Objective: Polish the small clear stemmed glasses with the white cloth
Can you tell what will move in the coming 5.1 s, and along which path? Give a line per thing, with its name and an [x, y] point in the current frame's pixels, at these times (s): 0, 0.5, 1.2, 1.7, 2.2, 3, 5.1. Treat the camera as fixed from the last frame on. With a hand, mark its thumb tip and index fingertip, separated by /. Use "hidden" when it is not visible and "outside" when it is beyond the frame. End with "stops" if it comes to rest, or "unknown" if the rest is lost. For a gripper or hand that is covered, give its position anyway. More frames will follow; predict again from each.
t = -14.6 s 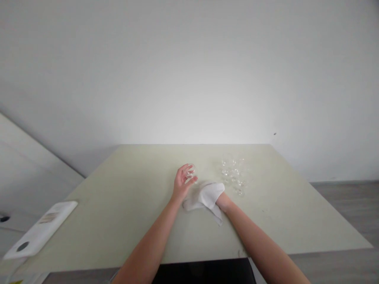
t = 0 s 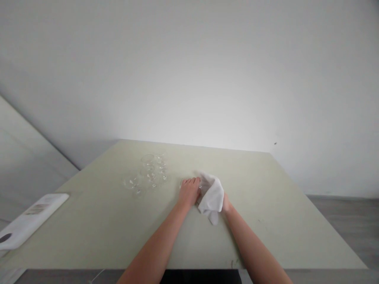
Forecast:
white cloth: [212, 196] [211, 194] [206, 192] [207, 191] [208, 190] [204, 188] [210, 195]
small clear stemmed glass: [201, 186] [201, 186] [201, 189] [203, 187] [203, 186] [201, 190] [205, 196]
right hand: [210, 187]/[207, 184] [215, 185]/[212, 183] [203, 198]/[202, 187] [205, 193]/[203, 186] [205, 192]/[204, 185] [203, 197]/[201, 188] [206, 196]/[206, 197]

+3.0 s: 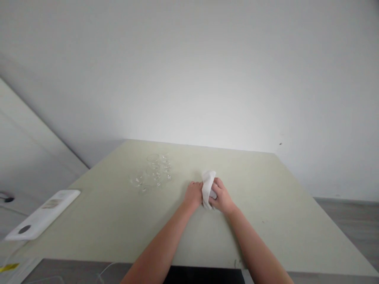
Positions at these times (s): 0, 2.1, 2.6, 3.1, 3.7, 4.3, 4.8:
white cloth: [208, 188] [213, 195] [213, 196] [214, 197] [218, 187] [212, 197] [212, 201]
small clear stemmed glass: [204, 189] [209, 195] [208, 196] [209, 197] [201, 177] [204, 180] [204, 180]
left hand: [204, 191]/[205, 189] [202, 191]/[206, 186] [202, 191]/[207, 187] [202, 191]/[207, 186] [209, 185]/[204, 177] [208, 183]/[205, 175] [205, 179]/[205, 173]
right hand: [207, 196]/[204, 188] [210, 196]/[210, 196] [210, 197]/[211, 199] [209, 197]/[211, 199] [211, 191]/[211, 180] [207, 194]/[205, 192] [208, 193]/[206, 194]

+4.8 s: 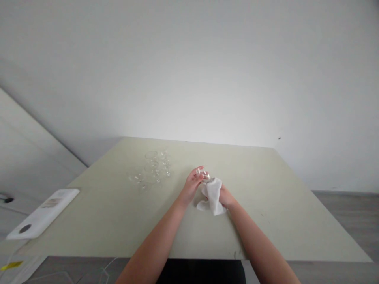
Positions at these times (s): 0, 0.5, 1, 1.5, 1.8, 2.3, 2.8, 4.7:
white cloth: [212, 196] [212, 195] [212, 198] [215, 188] [213, 190] [212, 190] [213, 189] [208, 190]
small clear stemmed glass: [204, 176] [203, 175] [204, 175] [200, 171] [201, 171] [199, 171] [200, 170] [241, 167]
left hand: [204, 175]/[204, 168] [205, 176]/[203, 170] [207, 178]/[206, 171] [203, 174]/[200, 166] [206, 177]/[201, 164] [203, 172]/[199, 164] [205, 175]/[199, 165] [250, 174]/[241, 156]
right hand: [207, 189]/[206, 189] [206, 189]/[205, 188] [207, 191]/[205, 188] [215, 177]/[212, 179] [212, 185]/[208, 180] [211, 185]/[206, 181] [213, 185]/[210, 178] [223, 166]/[216, 168]

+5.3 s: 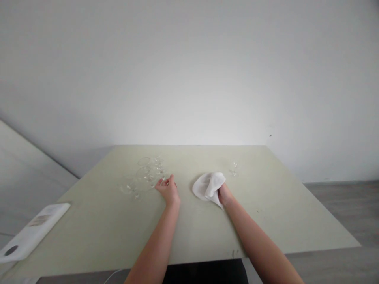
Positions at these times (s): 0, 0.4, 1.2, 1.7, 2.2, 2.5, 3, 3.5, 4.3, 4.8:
small clear stemmed glass: [162, 174] [166, 170] [179, 172] [185, 177] [186, 175] [187, 168] [184, 164] [200, 183] [204, 185] [204, 187]
left hand: [172, 176]/[162, 179] [175, 170]/[167, 172] [174, 169]/[181, 171] [187, 172]/[187, 171] [193, 175]/[191, 168] [196, 180]/[194, 167] [190, 174]/[185, 172] [198, 185]/[198, 181] [202, 184]/[204, 181] [201, 184]/[203, 183]
right hand: [215, 175]/[207, 179] [214, 175]/[207, 180] [210, 180]/[207, 180] [208, 182]/[206, 180] stops

